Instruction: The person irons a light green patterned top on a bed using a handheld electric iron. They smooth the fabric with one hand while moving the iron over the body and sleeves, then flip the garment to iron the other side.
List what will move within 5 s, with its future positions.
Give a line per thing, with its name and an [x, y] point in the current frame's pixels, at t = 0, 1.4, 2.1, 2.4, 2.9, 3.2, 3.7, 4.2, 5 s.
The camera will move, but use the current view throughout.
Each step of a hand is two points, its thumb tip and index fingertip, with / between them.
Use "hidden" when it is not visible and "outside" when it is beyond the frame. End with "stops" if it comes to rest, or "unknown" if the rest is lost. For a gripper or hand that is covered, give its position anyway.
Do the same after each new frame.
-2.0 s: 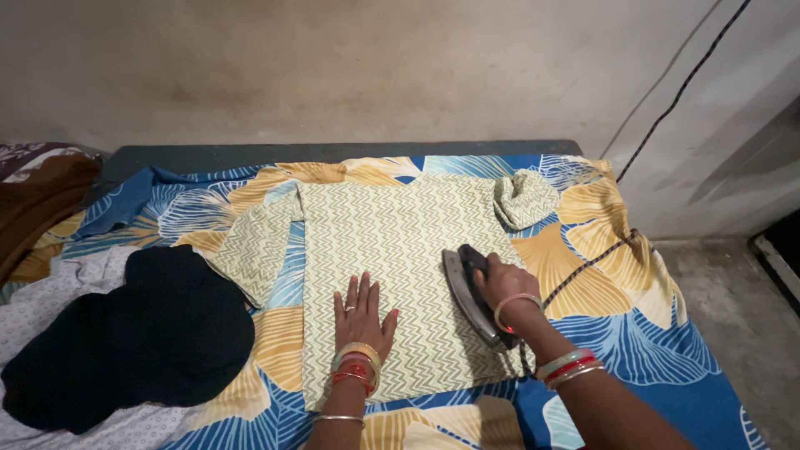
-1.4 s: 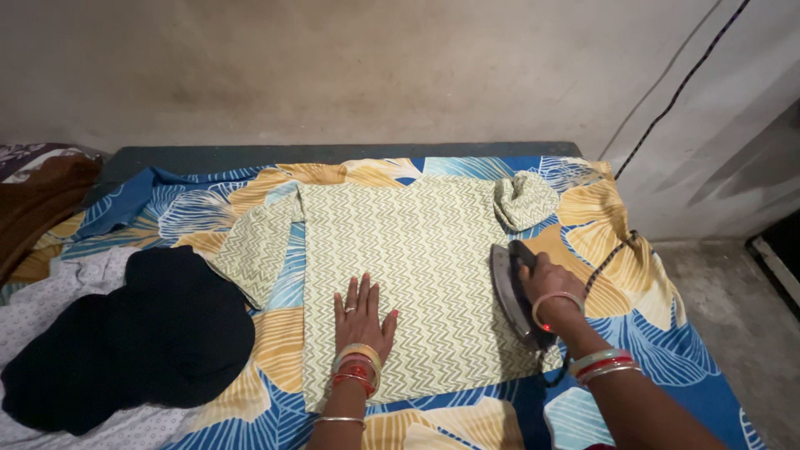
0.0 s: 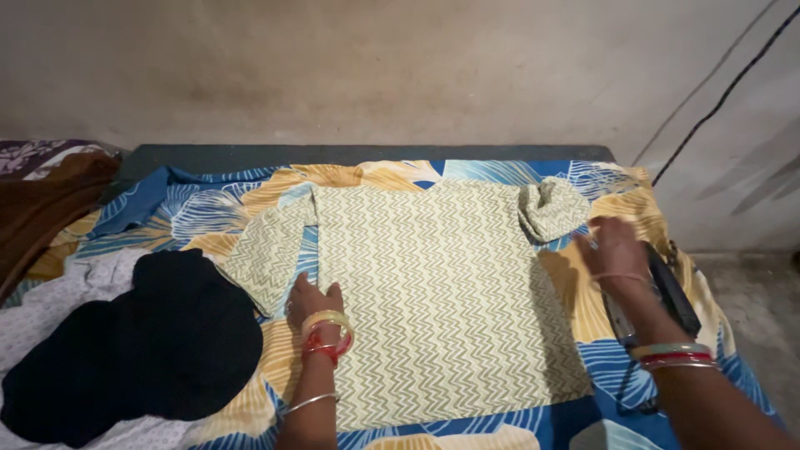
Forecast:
light green zigzag-patterned top: [432, 288] [428, 291] [422, 316] [434, 312] [447, 323] [418, 241] outside [439, 96] [429, 258]
left hand: [336, 286]/[301, 275] [345, 286]/[315, 283] [294, 253]/[283, 259] [408, 255]/[401, 252] [438, 209]/[444, 204] [330, 38]/[349, 72] outside outside [327, 354]/[327, 347]
right hand: [574, 238]/[592, 227] [539, 267]/[556, 258] [565, 246]/[572, 261] [522, 262]/[536, 257] [478, 294]/[470, 251] [558, 241]/[574, 235] outside outside [588, 302]/[574, 295]

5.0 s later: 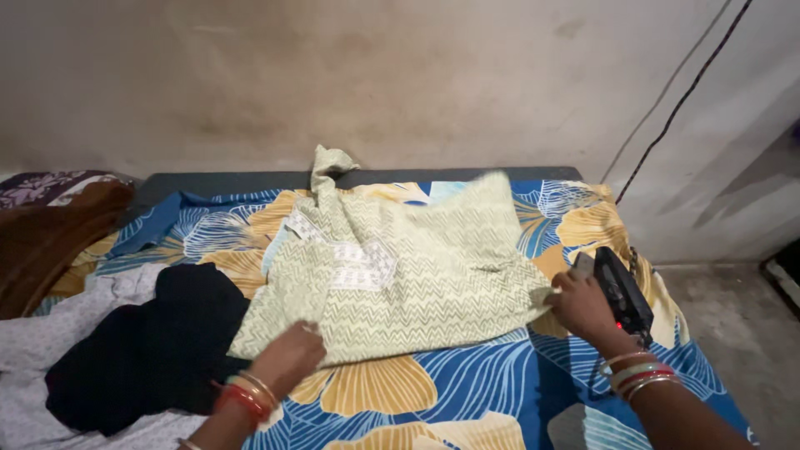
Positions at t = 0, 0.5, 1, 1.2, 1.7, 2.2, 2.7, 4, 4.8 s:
light green zigzag-patterned top: [412, 273] [411, 261] [423, 276] [423, 276] [423, 276] [420, 291] [418, 287] [422, 290] [426, 286]
left hand: [316, 361]/[316, 355] [299, 341]/[310, 332] [331, 278]/[318, 266] [310, 275]/[281, 252] [298, 226]/[273, 220] [295, 216]/[280, 215] [246, 224]/[252, 217] [291, 444]/[296, 435] [345, 424]/[344, 418]
right hand: [557, 309]/[544, 303] [574, 284]/[567, 279] [539, 250]/[542, 247] [534, 239]/[544, 230] [524, 215]/[536, 201] [508, 206]/[519, 206] [521, 190]/[537, 177] [568, 370]/[564, 365] [473, 313]/[476, 281]

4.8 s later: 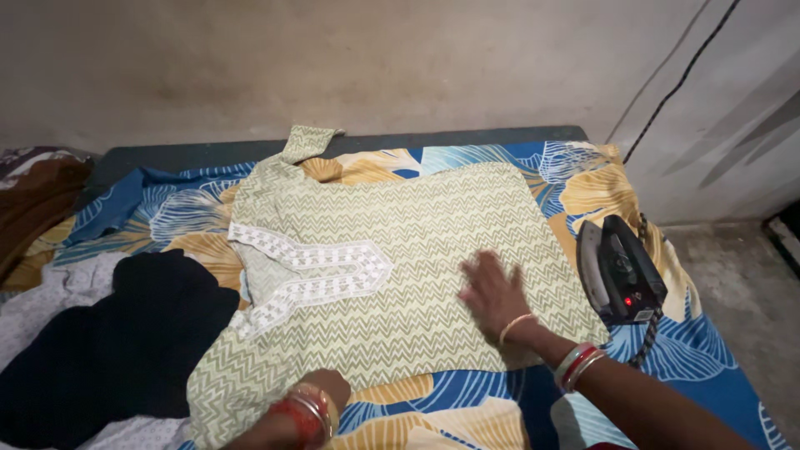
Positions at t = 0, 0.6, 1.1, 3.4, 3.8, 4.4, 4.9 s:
light green zigzag-patterned top: [412, 265] [409, 263] [410, 266] outside outside [386, 263] [386, 258]
left hand: [329, 416]/[329, 408] [304, 427]/[283, 410] [481, 416]/[459, 393] outside [112, 35]/[129, 34] [279, 401]/[279, 390] [305, 231]/[277, 238]
right hand: [461, 295]/[464, 261] [539, 262]/[542, 258] [529, 243]/[542, 239] outside outside/[683, 4] [543, 369]/[524, 367] [484, 188]/[483, 191]

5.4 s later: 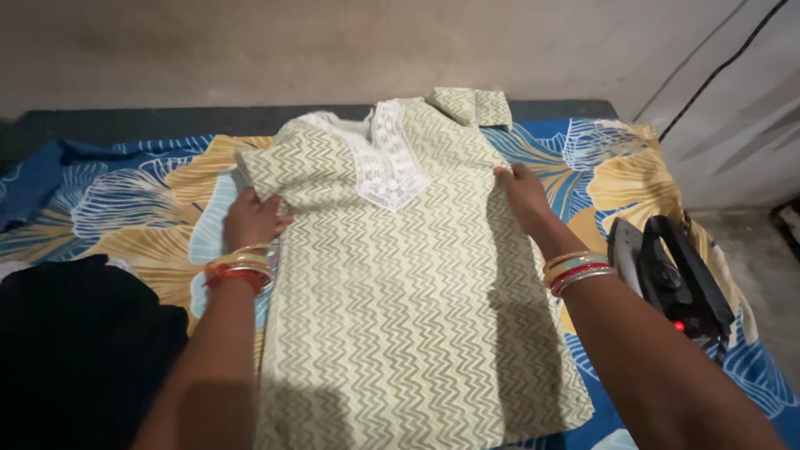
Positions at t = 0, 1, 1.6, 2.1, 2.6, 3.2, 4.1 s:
light green zigzag-patterned top: [402, 260] [409, 287] [405, 288] [406, 292] [409, 296] stops
left hand: [277, 198]/[273, 197] [280, 409]/[269, 401] [272, 444]/[246, 436] outside/[252, 446] outside outside [382, 342]/[354, 297]
right hand: [496, 165]/[499, 174] [563, 341]/[575, 330] [567, 383]/[570, 374] [577, 407]/[586, 410] [583, 389]/[602, 385] [580, 407]/[594, 406] [436, 327]/[452, 283]

